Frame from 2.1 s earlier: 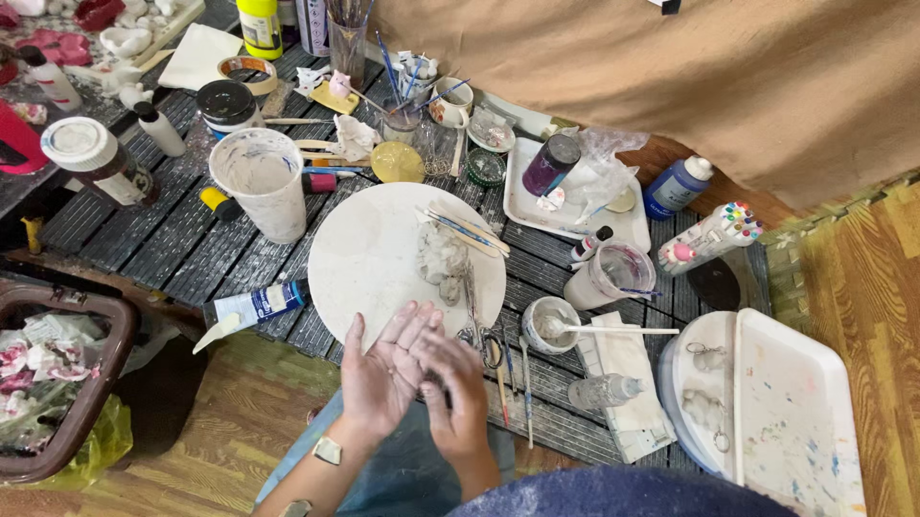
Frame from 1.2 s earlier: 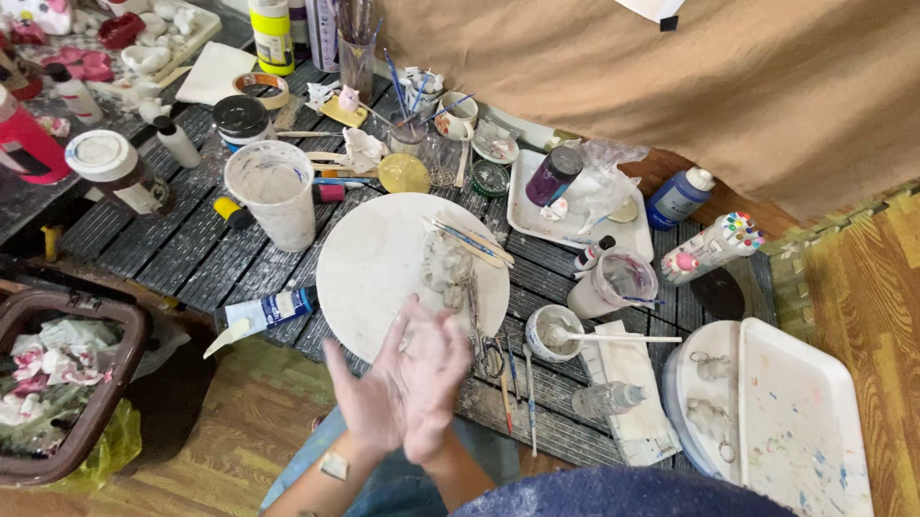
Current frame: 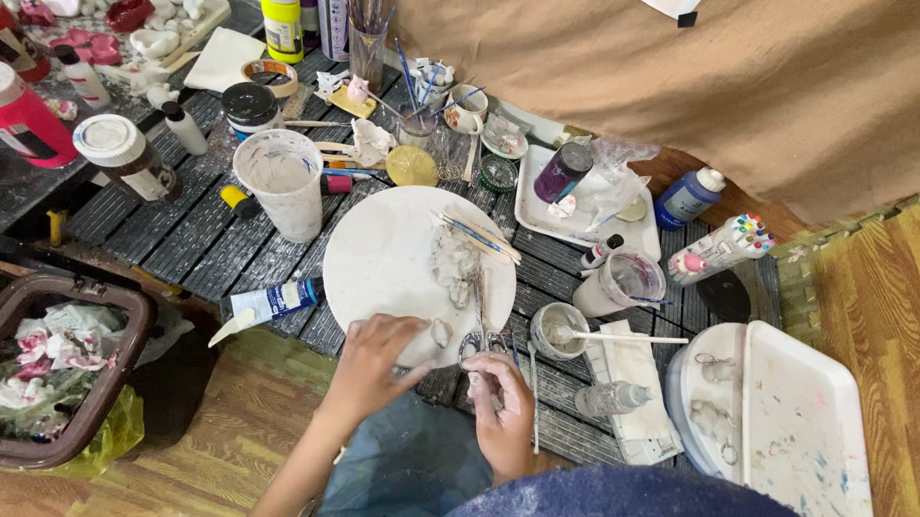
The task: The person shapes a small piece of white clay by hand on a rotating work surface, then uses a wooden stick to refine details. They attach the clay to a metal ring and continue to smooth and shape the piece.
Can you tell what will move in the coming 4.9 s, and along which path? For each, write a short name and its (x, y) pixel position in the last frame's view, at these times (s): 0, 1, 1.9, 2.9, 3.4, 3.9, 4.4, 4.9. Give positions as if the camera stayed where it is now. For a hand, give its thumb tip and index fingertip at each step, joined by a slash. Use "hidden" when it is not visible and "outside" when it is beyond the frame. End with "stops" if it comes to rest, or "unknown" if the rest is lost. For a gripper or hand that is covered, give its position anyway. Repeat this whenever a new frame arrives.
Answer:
small clay figure: (436, 337) (385, 324) (440, 359) (430, 368) (428, 375) (442, 378) stops
wooden stick tool with red tips: (511, 391) (511, 391) (511, 391) (511, 391) (519, 394) (513, 373) (533, 434) (530, 417)
left hand: (427, 369)/(421, 328) (397, 339)/(371, 294) (434, 385)/(438, 335) (435, 386)/(426, 355) (444, 397)/(434, 353) (453, 398)/(445, 356) (449, 400)/(441, 352) (451, 394)/(438, 352)
right hand: (473, 378)/(470, 370) (461, 312)/(457, 294) (450, 359)/(446, 336) (538, 414)/(549, 394) (520, 399)/(531, 391) (497, 391)/(510, 378) (552, 452)/(532, 438) (544, 403)/(530, 417)

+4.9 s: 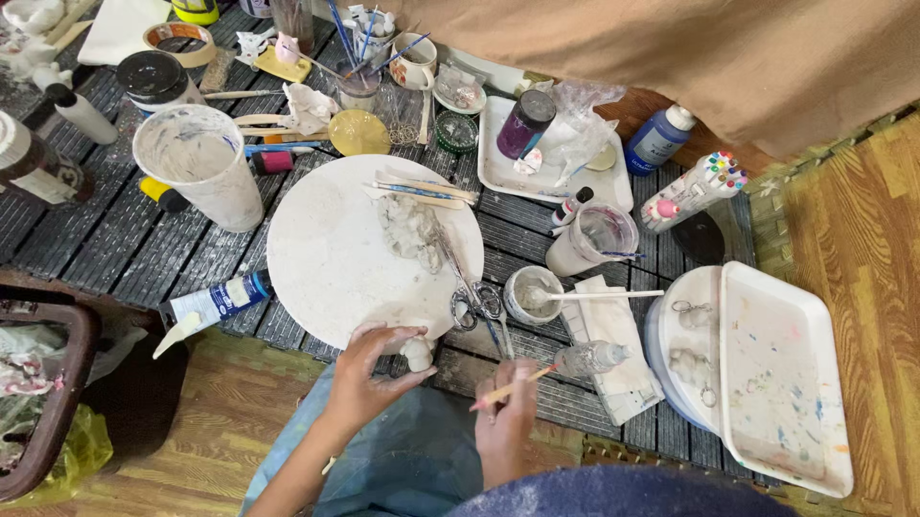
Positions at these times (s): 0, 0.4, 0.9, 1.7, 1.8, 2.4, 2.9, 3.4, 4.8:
wooden stick tool with red tips: (512, 388) (486, 405) (477, 421) (476, 420) (476, 421) (476, 419) (471, 420) (470, 422) (517, 379)
left hand: (429, 372)/(410, 331) (422, 368)/(410, 326) (422, 370)/(411, 329) (421, 369)/(411, 333) (422, 370)/(411, 333) (422, 366)/(411, 332) (422, 367)/(413, 332) (425, 365)/(414, 333) (443, 385)/(423, 342)
right hand: (526, 366)/(512, 382) (454, 385)/(461, 376) (439, 388)/(448, 381) (437, 386)/(446, 377) (438, 386)/(446, 377) (437, 384)/(445, 375) (431, 384)/(445, 381) (427, 380)/(447, 387) (497, 399)/(506, 396)

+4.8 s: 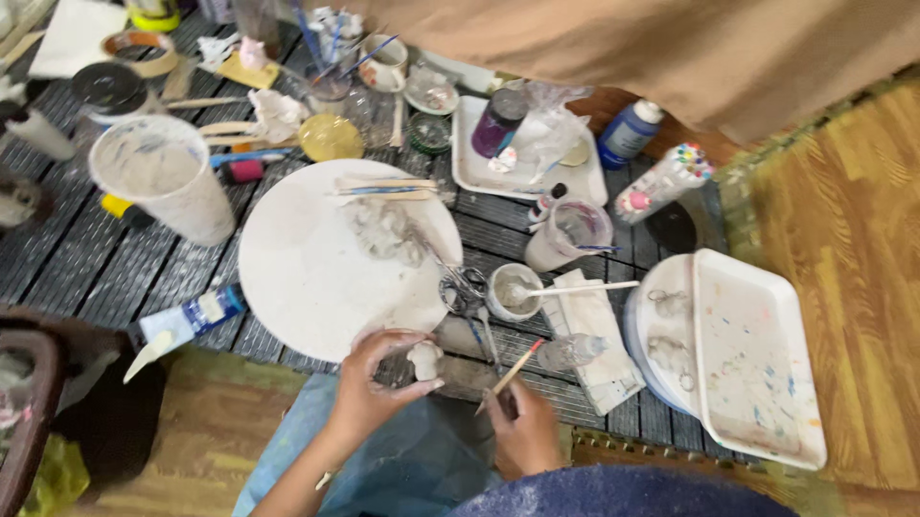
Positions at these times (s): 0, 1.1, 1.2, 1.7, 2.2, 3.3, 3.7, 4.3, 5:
small clay figure: (423, 360) (424, 330) (421, 331) (419, 330) (417, 330) (422, 332) (417, 331) stops
wooden stick tool with red tips: (510, 375) (491, 397) (510, 405) (500, 360) (511, 329) (511, 329) (511, 329) (505, 320) (505, 383)
small clear spray bottle: (571, 352) (571, 352) (571, 352) (571, 352) (586, 347) (465, 373) (598, 368) (591, 363) (591, 363)
left hand: (436, 383)/(415, 341) (426, 352)/(420, 309) (433, 350)/(419, 311) (426, 349)/(417, 312) (431, 350)/(418, 312) (431, 350)/(419, 314) (428, 348)/(414, 314) stops
right hand: (490, 395)/(499, 392) (448, 360)/(455, 358) (469, 361)/(477, 358) (515, 372)/(524, 360) (567, 339)/(618, 330) (452, 369)/(464, 351) (581, 357)/(639, 355) (516, 347)/(522, 334) (477, 368)/(482, 368)

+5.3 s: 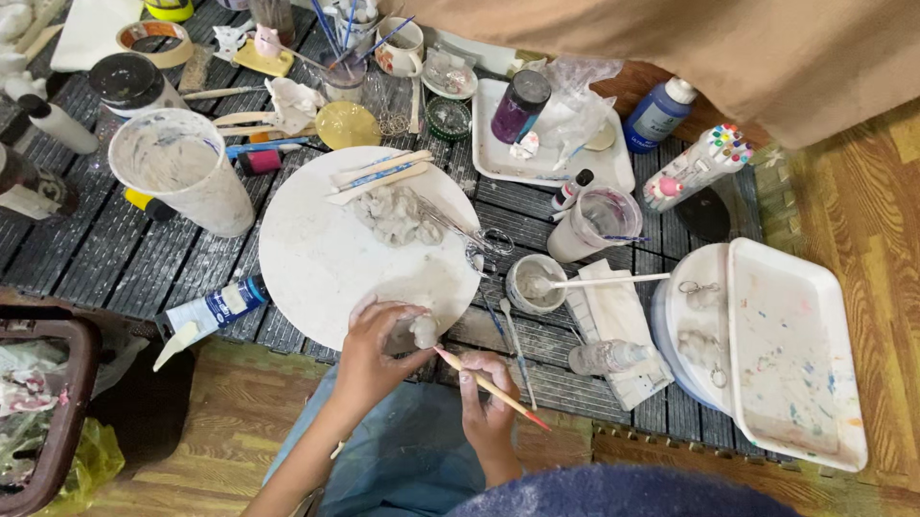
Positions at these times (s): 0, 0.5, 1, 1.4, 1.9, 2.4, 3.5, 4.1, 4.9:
wooden stick tool with red tips: (492, 388) (485, 386) (483, 387) (483, 386) (527, 378) (491, 337) hidden (463, 331) (463, 331)
right hand: (462, 370)/(465, 367) (458, 367)/(460, 363) (457, 368)/(459, 364) (458, 368)/(459, 364) (495, 354)/(489, 353) (484, 356)/(501, 343) (430, 271)/(434, 263) (436, 347)/(439, 337) (432, 351)/(434, 334)

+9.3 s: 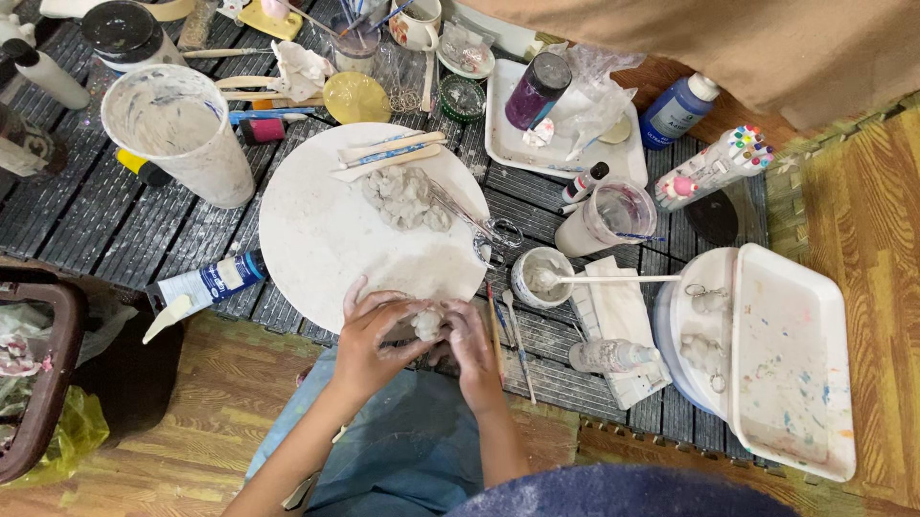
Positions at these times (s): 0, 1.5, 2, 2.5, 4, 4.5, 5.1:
small clay figure: (425, 325) (422, 318) (420, 317) (421, 323) (431, 322) (436, 333) (440, 341)
left hand: (432, 340)/(424, 304) (425, 337)/(423, 301) (430, 335)/(420, 301) (430, 344)/(424, 303) (432, 344)/(429, 304) (439, 358)/(436, 310) (432, 365)/(435, 318)
right hand: (450, 333)/(449, 304) (432, 337)/(440, 327) (446, 337)/(448, 327) (455, 341)/(460, 306) (433, 336)/(442, 302) (460, 337)/(443, 305) (441, 353)/(460, 313)

